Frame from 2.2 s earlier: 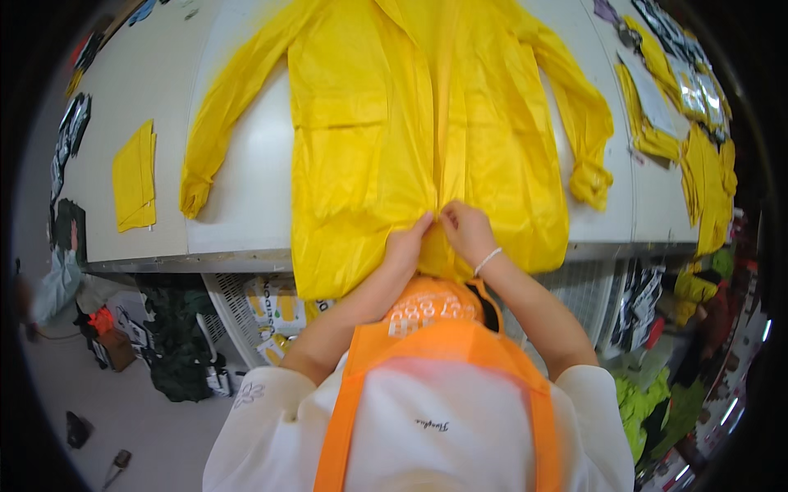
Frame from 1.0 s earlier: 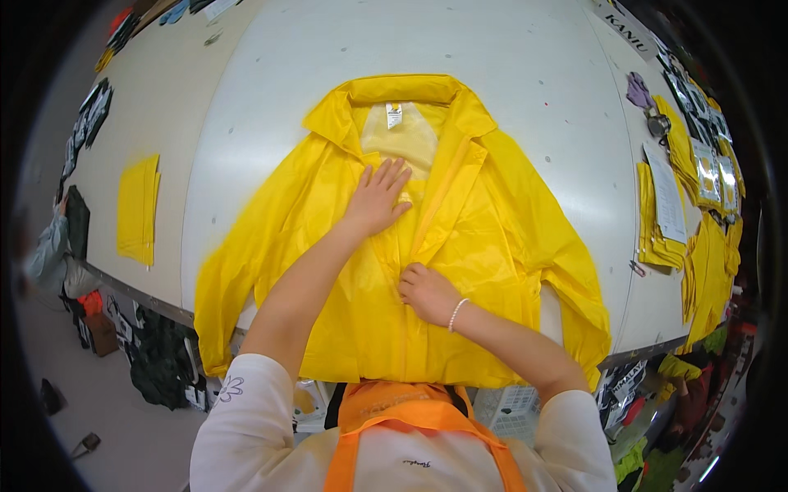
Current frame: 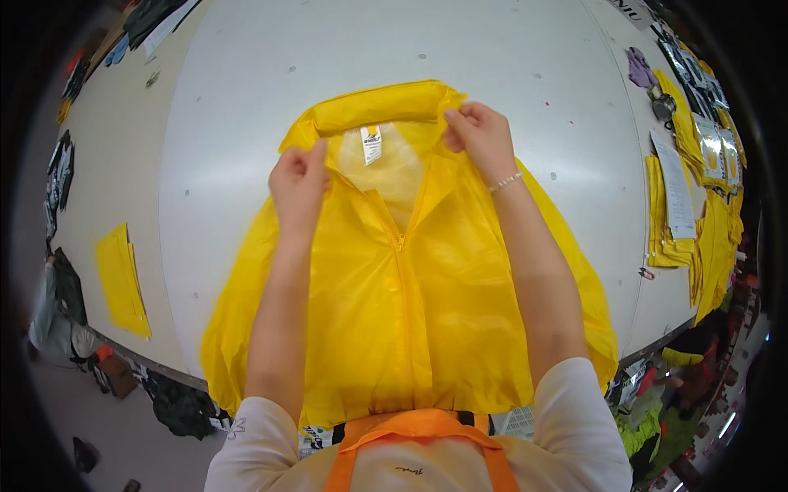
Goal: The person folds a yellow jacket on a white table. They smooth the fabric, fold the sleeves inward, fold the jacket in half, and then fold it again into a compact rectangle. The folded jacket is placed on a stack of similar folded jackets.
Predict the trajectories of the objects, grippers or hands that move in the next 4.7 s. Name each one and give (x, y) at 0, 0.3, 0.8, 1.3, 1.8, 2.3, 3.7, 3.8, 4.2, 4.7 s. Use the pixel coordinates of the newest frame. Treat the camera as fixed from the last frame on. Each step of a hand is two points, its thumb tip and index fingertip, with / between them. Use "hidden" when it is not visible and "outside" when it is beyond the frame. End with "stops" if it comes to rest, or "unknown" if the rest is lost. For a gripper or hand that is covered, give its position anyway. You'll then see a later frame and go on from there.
yellow jacket: (406, 268) (404, 271) (403, 268) (402, 269) (402, 268) (398, 269) (395, 268) (393, 266) (394, 274) (398, 285)
left hand: (320, 144)/(315, 168) (318, 148)/(304, 172) (347, 137)/(340, 138) (396, 188)/(395, 176) (371, 175)/(365, 161) (374, 162)/(366, 135) (375, 169)/(367, 177) (372, 200)/(358, 204) (392, 260)/(388, 277) (324, 325)/(310, 308)
right hand: (449, 115)/(450, 126) (411, 124)/(416, 129) (416, 191)/(423, 174) (402, 242)/(404, 228) (403, 240)/(406, 236) (407, 253)/(406, 255) (385, 197)/(391, 185) (393, 237)/(404, 225) (400, 279)/(402, 274) (448, 307)/(464, 284)

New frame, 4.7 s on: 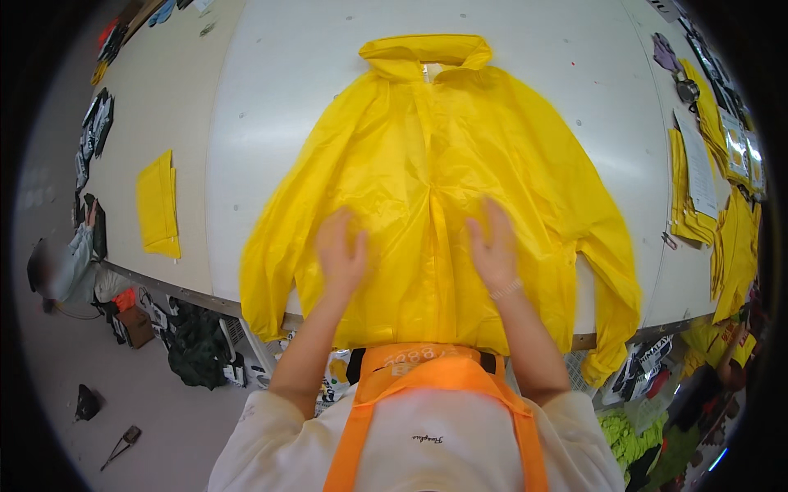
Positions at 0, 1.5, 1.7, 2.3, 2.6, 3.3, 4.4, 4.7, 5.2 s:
yellow jacket: (433, 194) (442, 175) (447, 176) (447, 185) (445, 145) (445, 152) (466, 159) (486, 161) (485, 149)
left hand: (359, 232)/(348, 214) (439, 181)/(436, 194) (442, 179)/(442, 194) (359, 270)/(339, 244) (382, 209)/(362, 191) (443, 223)/(444, 233) (453, 308)/(442, 318) (445, 306)/(436, 310) (428, 294)/(422, 265)
right hand: (479, 221)/(495, 201) (447, 199)/(451, 195) (446, 194)/(448, 194) (538, 264)/(560, 242) (521, 207)/(538, 189) (445, 237)/(450, 237) (452, 316)/(455, 314) (445, 316)/(450, 313) (661, 243)/(666, 234)

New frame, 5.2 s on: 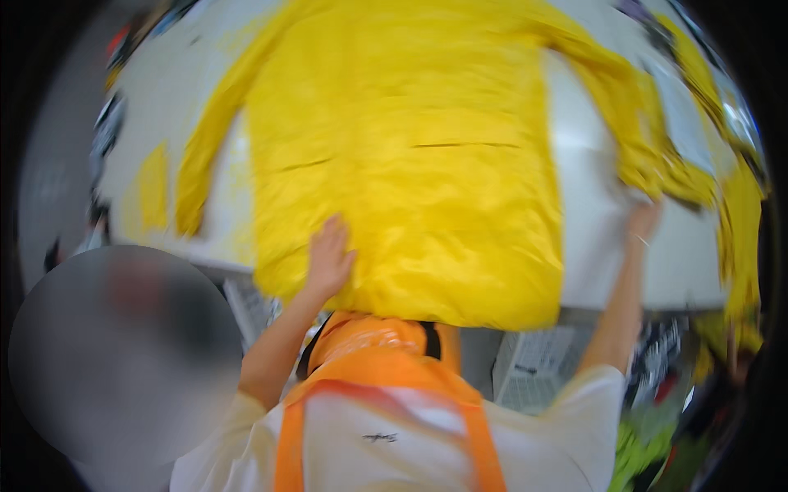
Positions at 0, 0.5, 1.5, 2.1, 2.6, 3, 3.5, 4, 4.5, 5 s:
yellow jacket: (388, 111) (343, 138) (316, 128) (306, 127) (329, 124) (324, 124) (328, 131) (298, 130) (255, 151) (220, 206)
small thread snips: (643, 200) (637, 244) (208, 177) (243, 183) (286, 125) (285, 126) (273, 169) (271, 170) (225, 201) (221, 236)
left hand: (350, 257)/(341, 228) (263, 195)/(253, 182) (240, 165)/(245, 167) (220, 234)/(215, 229) (245, 162)/(237, 153) (309, 173)/(310, 166) (309, 159)/(309, 159) (294, 165)/(293, 165) (180, 249)/(174, 244) (233, 270)/(216, 256)
right hand: (635, 193)/(639, 181) (638, 244)/(639, 240) (245, 182)/(250, 174) (297, 187)/(296, 176) (312, 131)/(327, 129) (307, 129)/(323, 127) (314, 177)/(325, 170) (318, 173)/(325, 168) (266, 193)/(276, 179) (267, 221)/(273, 221)

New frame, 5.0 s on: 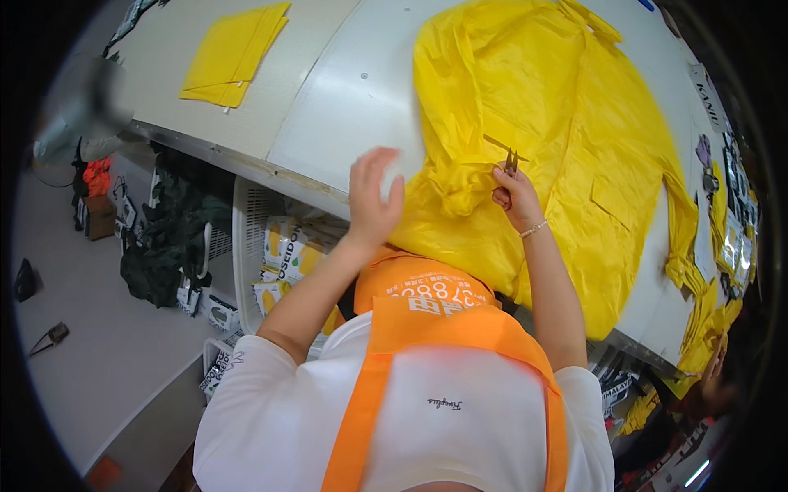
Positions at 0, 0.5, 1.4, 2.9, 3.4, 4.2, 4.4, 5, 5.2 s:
yellow jacket: (554, 141) (560, 140) (564, 144) (566, 149) (566, 147) (568, 145) (566, 145) (577, 149) (583, 152)
small thread snips: (511, 162) (492, 178) (485, 185) (501, 179) (484, 219) (484, 179) (469, 179) (422, 178) (476, 189)
left hand: (422, 196)/(418, 167) (428, 176)/(430, 170) (437, 173)/(440, 180) (441, 184)/(438, 175) (429, 186)/(424, 185) (430, 171)/(418, 166) (414, 133)/(409, 144) (379, 122)/(377, 119) (361, 115)/(363, 113)
right hand: (492, 168)/(492, 172) (479, 187)/(479, 174) (467, 185)/(464, 169) (486, 187)/(494, 178) (475, 207)/(483, 196) (471, 193)/(482, 172) (453, 189)/(463, 157) (414, 174)/(436, 171) (442, 188)/(457, 178)

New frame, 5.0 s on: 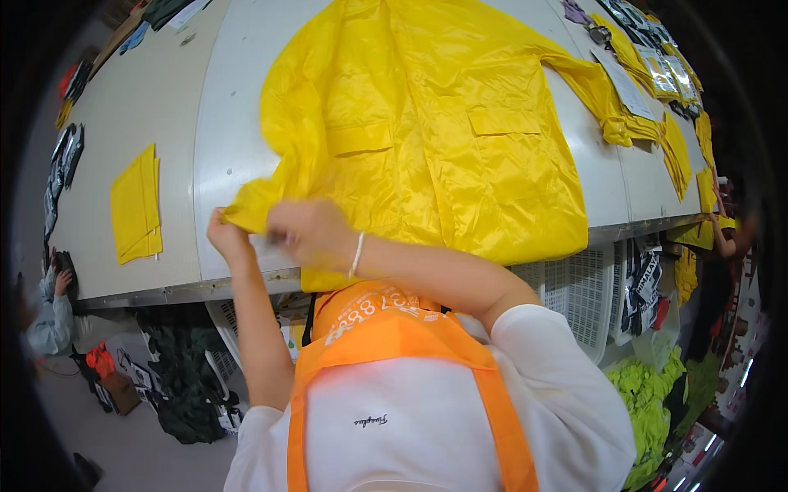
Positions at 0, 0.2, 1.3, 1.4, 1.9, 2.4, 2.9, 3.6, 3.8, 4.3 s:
yellow jacket: (419, 105) (415, 105) (456, 106) (453, 113) (445, 119) (465, 103) (519, 102) (569, 126) (579, 124) (588, 125)
small thread snips: (277, 235) (328, 211) (511, 146) (516, 171) (517, 99) (541, 133) (621, 150) (625, 165) stops
left hand: (245, 208)/(242, 206) (229, 211)/(228, 209) (370, 237)/(330, 198) (463, 220)/(442, 182) (500, 217)/(486, 189) (497, 223)/(480, 193) (536, 190)/(530, 157) (611, 160)/(604, 154) (612, 160)/(610, 154) (616, 159)/(617, 154)
right hand: (269, 236)/(284, 223) (301, 230)/(309, 213) (506, 159)/(503, 145) (523, 170)/(519, 156) (510, 108)/(511, 108) (539, 131)/(536, 129) (609, 147)/(609, 149) (616, 165)/(615, 160) (627, 165)/(625, 156) (629, 168)/(629, 161)

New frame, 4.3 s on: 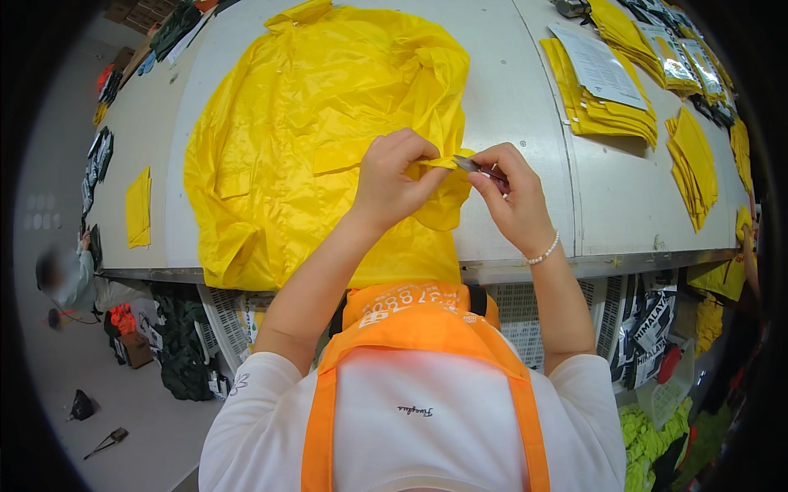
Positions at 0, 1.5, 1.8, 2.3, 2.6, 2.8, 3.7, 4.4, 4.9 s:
small thread snips: (475, 167) (504, 149) (504, 164) (494, 170) (485, 176) (498, 170) (491, 165) (521, 140) (554, 152)
left hand: (441, 168)/(429, 159) (425, 135)/(428, 150) (437, 138)/(434, 136) (450, 158)/(450, 127) (460, 164)/(462, 138) (466, 181)/(465, 165) (467, 166)/(463, 162) (448, 175)/(429, 148) (413, 141)/(415, 131)
right hand: (473, 178)/(479, 166) (481, 153)/(479, 154) (478, 163)/(486, 146) (482, 165)/(478, 154) (486, 171)/(478, 161) (486, 167)/(486, 157) (488, 168)/(495, 161) (495, 139)/(507, 142) (539, 142)/(550, 151)

